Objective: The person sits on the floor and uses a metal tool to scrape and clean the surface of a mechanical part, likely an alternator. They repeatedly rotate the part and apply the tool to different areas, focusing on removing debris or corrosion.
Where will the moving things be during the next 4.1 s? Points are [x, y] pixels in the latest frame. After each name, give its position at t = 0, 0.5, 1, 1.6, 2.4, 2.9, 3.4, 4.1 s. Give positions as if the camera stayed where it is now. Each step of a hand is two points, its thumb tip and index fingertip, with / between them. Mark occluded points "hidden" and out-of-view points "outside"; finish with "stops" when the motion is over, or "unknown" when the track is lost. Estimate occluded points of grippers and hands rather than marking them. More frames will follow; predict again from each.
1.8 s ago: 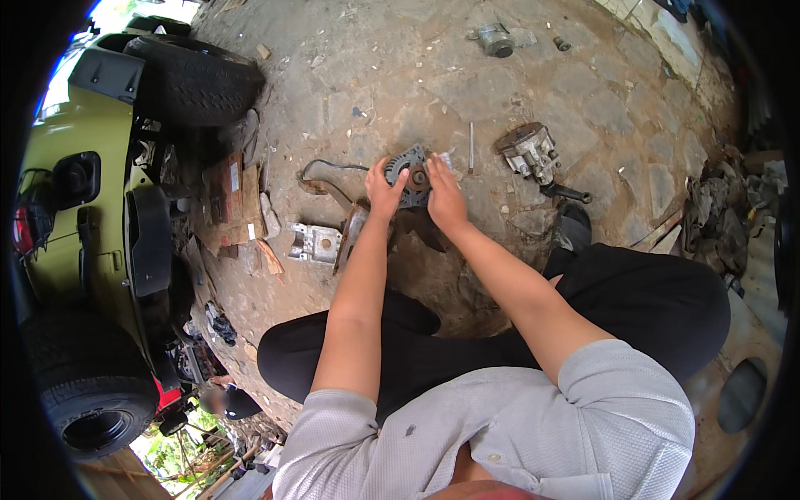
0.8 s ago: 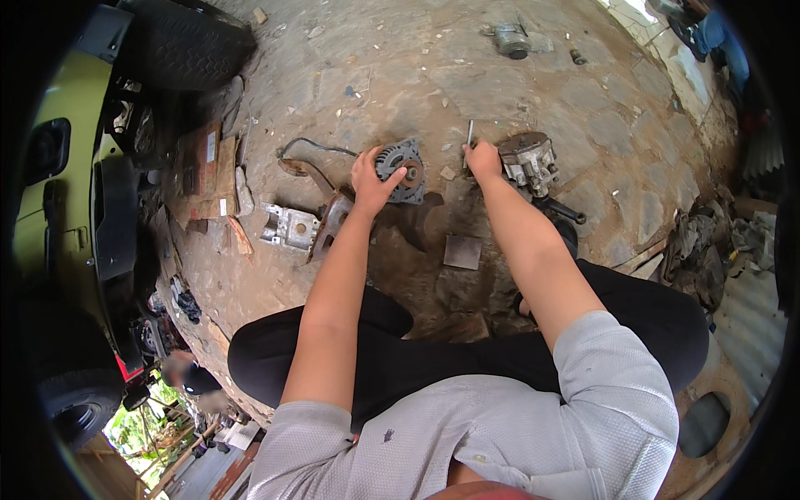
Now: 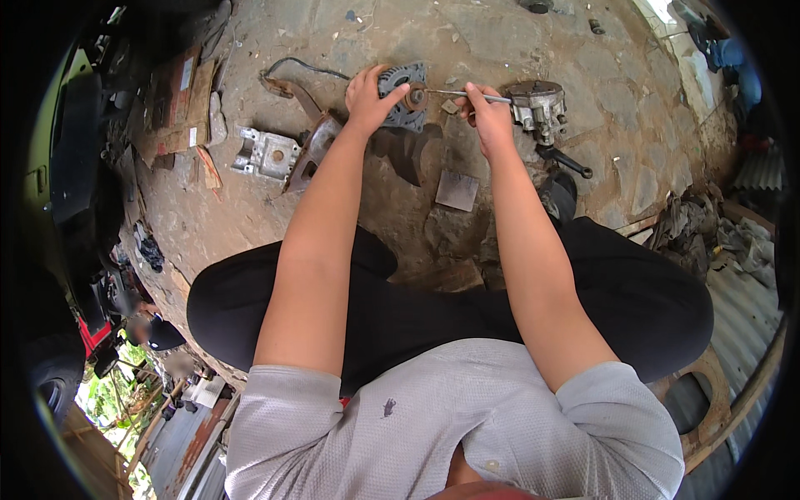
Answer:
thin metal scraping tool: [469, 95] [460, 88] [458, 80] [462, 80] [475, 76] [461, 79] [465, 77] [461, 85]
right hand: [467, 86]/[462, 91] [460, 76]/[456, 82] [457, 69]/[452, 77] [460, 68]/[455, 77] [469, 67]/[463, 76] [460, 70]/[454, 80] [460, 66]/[454, 74] [450, 73]/[446, 82]

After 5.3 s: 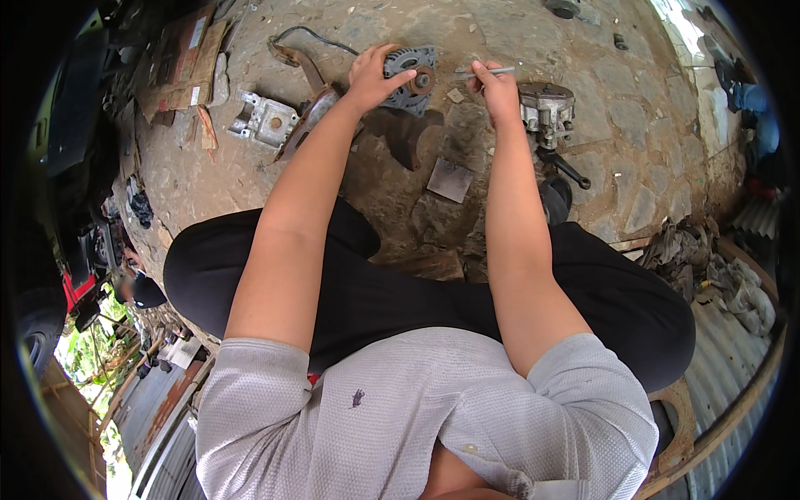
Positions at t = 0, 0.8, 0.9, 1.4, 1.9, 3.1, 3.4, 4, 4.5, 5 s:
thin metal scraping tool: [481, 74] [467, 72] [466, 73] [472, 76] [470, 74] [476, 114] [472, 85] [454, 114] [466, 84] [470, 80]
right hand: [475, 62]/[468, 70] [463, 62]/[457, 68] [462, 63]/[457, 69] [465, 66]/[462, 72] [468, 64]/[463, 68] [478, 102]/[471, 106] [475, 76]/[469, 79] [464, 107]/[456, 110] [464, 73]/[455, 82] [470, 72]/[464, 76]

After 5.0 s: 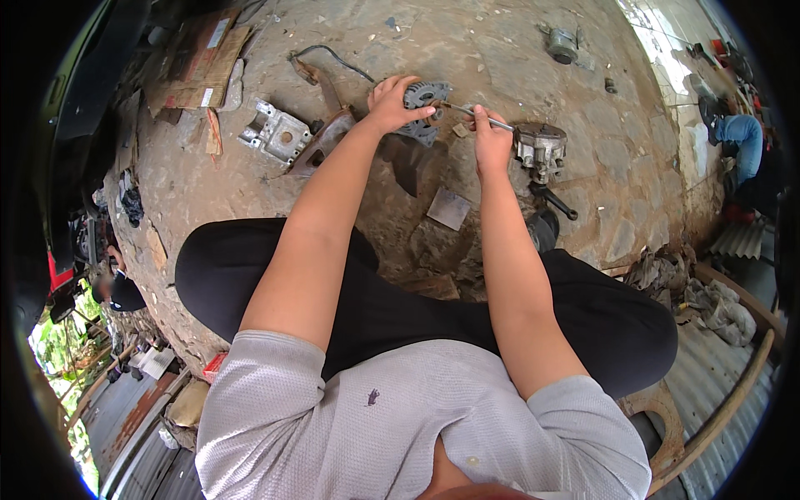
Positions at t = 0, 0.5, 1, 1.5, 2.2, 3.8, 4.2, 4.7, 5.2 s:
thin metal scraping tool: [478, 116] [484, 132] [489, 126] [477, 127] [475, 124] [479, 125] stops

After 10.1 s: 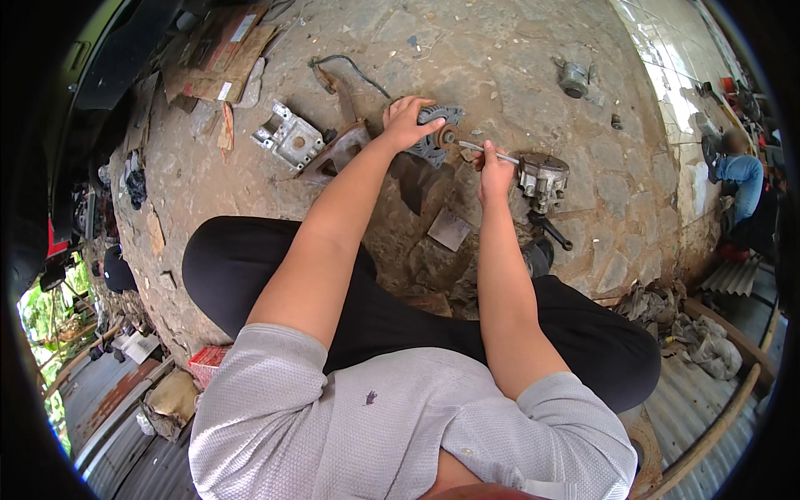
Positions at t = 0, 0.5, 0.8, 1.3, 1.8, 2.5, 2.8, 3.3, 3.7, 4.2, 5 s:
thin metal scraping tool: [488, 151] [495, 141] [489, 148] [496, 143] [490, 152] [502, 166] [488, 149] stops
square piece of sandpaper: [449, 230] [449, 230] [449, 230] [449, 230] [449, 230] [449, 230] [450, 224] [488, 156] [433, 146] [463, 136] [444, 145]
right hand: [486, 140]/[480, 145] [493, 130]/[485, 134] [486, 139]/[479, 140] [491, 134]/[484, 137] [488, 140]/[482, 145] [489, 167]/[500, 172] [470, 211]/[474, 202] [497, 164]/[497, 156] [434, 155]/[458, 132] [479, 157]/[483, 130] [470, 157]/[473, 131]

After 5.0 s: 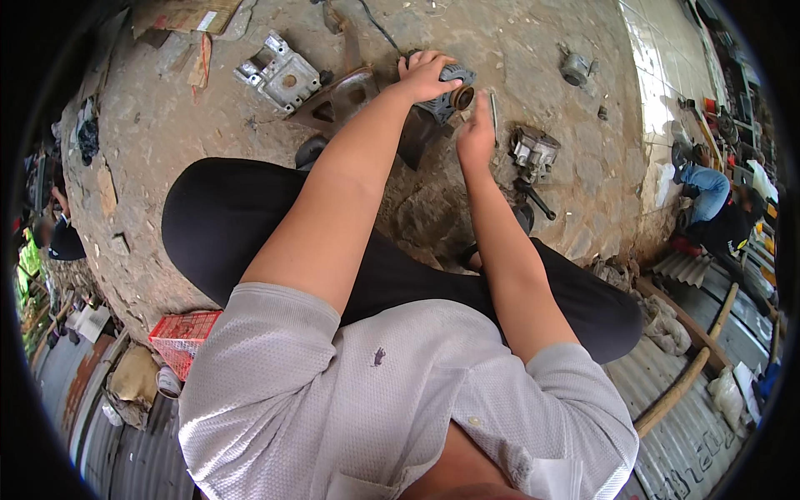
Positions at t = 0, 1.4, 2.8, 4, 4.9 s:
square piece of sandpaper: [472, 107] [473, 104] [476, 103] [491, 106] [484, 108]
left hand: [460, 84]/[453, 59] [453, 112]/[454, 61] [448, 108]/[450, 60] [462, 84]/[447, 59] [450, 108]/[449, 62]

